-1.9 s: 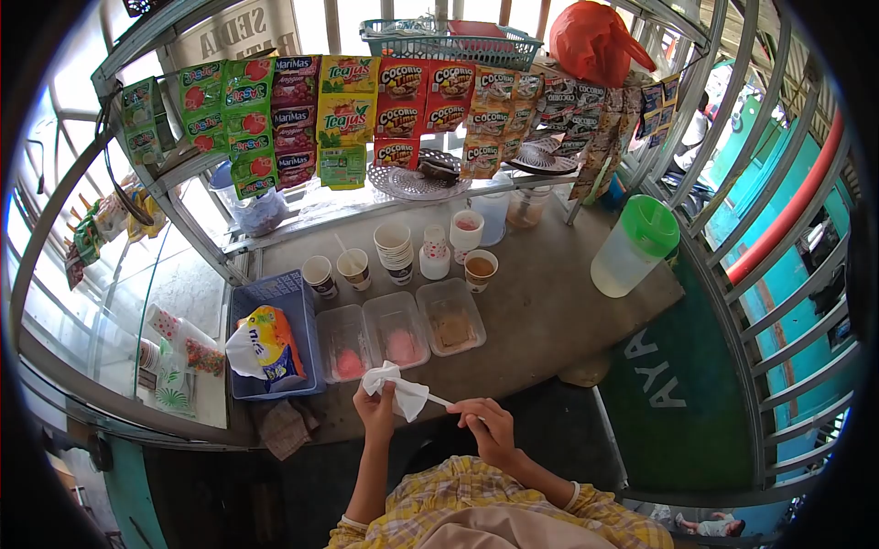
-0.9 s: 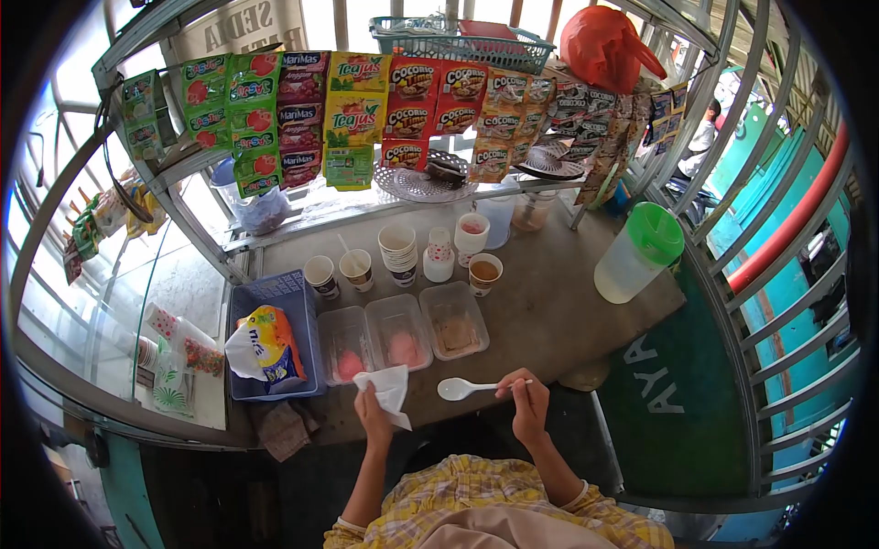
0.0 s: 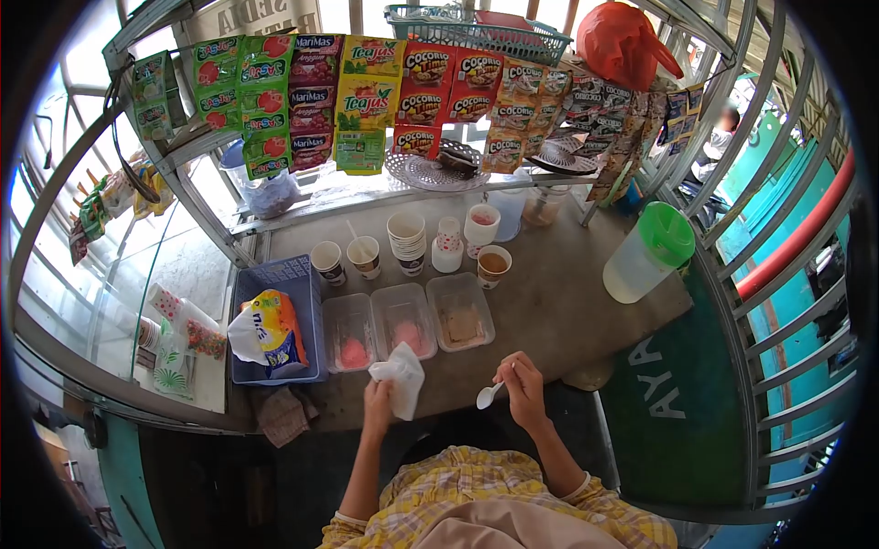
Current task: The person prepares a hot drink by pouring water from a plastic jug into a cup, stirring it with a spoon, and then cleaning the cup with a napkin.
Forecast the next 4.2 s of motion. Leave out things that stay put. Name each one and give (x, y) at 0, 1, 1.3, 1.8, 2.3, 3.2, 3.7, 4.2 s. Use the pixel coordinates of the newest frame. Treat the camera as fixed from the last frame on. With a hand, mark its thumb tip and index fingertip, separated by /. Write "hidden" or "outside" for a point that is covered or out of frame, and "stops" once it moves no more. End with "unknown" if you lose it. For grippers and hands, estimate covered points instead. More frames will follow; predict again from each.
white paper napkin: (402, 377) (352, 386) (343, 381) (346, 389) (336, 398) stops
white plastic spoon: (493, 391) (493, 431) (492, 431) (488, 427) hidden hidden (580, 329) (520, 260)
left hand: (386, 380)/(393, 375) (358, 400)/(348, 389) (350, 398)/(337, 385) (348, 397)/(339, 394) (465, 423)/(455, 404) (509, 362)/(501, 365) (495, 287)/(492, 288) (430, 285)/(429, 287)
right hand: (504, 366)/(502, 379) (502, 409)/(500, 419) (502, 408)/(500, 419) (497, 405)/(494, 416) (472, 420)/(472, 422) (539, 360)/(537, 365) (594, 304)/(579, 308) (528, 235)/(514, 235)

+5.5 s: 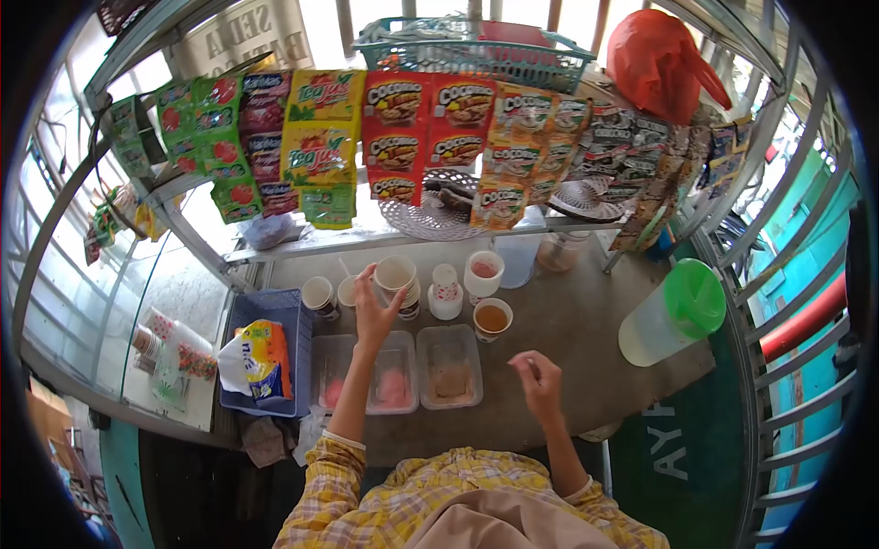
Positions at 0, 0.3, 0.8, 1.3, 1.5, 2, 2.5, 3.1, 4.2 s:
white paper napkin: (309, 435) (309, 435) (309, 435) (309, 435) (309, 435) (309, 435) (309, 435) (322, 430) (441, 452)
white plastic spoon: hidden (487, 325) (462, 286) (452, 272) (445, 265) (440, 263) (541, 334) (568, 425) hidden
purple and white paper cup: (396, 276) (396, 276) (391, 276) (389, 277) (386, 276) (389, 265) (459, 307) (572, 379) (470, 449)
left hand: (403, 291)/(373, 265) (405, 290)/(372, 263) (400, 289)/(374, 268) (401, 288)/(376, 266) (401, 287)/(372, 266) (399, 289)/(385, 267) (378, 360)/(367, 342) (338, 433)/(326, 422) (442, 452)/(436, 433)
right hand: (515, 357)/(512, 360) (424, 309)/(420, 289) (404, 290)/(407, 290) (397, 289)/(398, 284) (390, 287)/(393, 283) (379, 287)/(386, 282) (471, 319)/(480, 308) (607, 376)/(602, 381) (480, 455)/(488, 455)

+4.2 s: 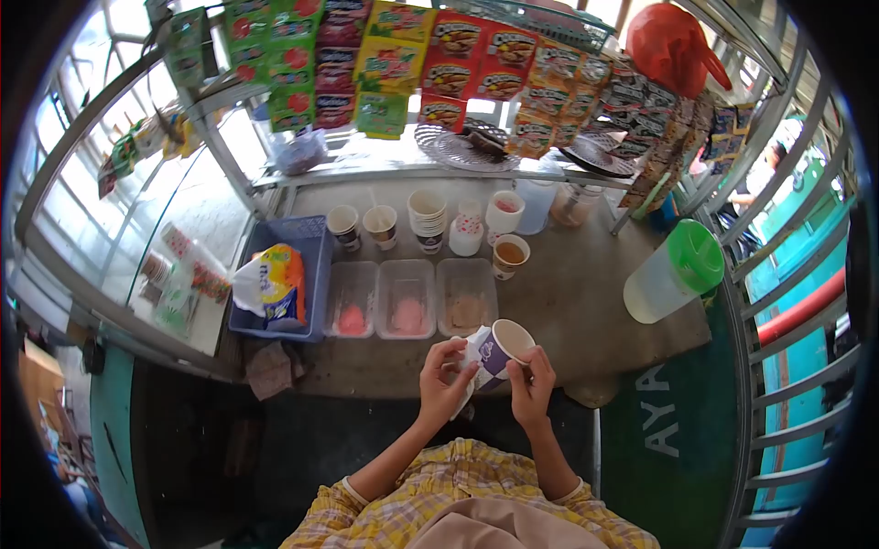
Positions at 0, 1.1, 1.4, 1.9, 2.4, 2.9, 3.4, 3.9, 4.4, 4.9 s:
white paper napkin: (467, 361) (381, 458) (373, 470) (371, 465) (362, 460) (385, 463) (387, 451) (446, 425) (459, 370) (443, 380)
white plastic spoon: hidden hidden (435, 490) (428, 500) (449, 495) (469, 489) (489, 483) (500, 453) (510, 423) (519, 392)
purple and white paper cup: (499, 353) (410, 453) (396, 474) (406, 465) (388, 460) (407, 451) (429, 455) (479, 430) (498, 358) (473, 352)
left hand: (468, 360)/(463, 342) (366, 447)/(386, 434) (363, 453)/(384, 442) (355, 444)/(378, 430) (345, 451)/(367, 434) (363, 446)/(384, 431) (371, 449)/(389, 434) (436, 425)/(455, 415) (443, 366)/(456, 354) (433, 354)/(446, 342)
right hand: (509, 359)/(515, 362) (399, 486)/(407, 483) (389, 506)/(398, 504) (442, 470)/(439, 475) (408, 469)/(422, 467) (421, 467)/(431, 464) (427, 485)/(437, 481) (478, 449)/(485, 449) (490, 380)/(497, 382) (462, 374)/(470, 375)

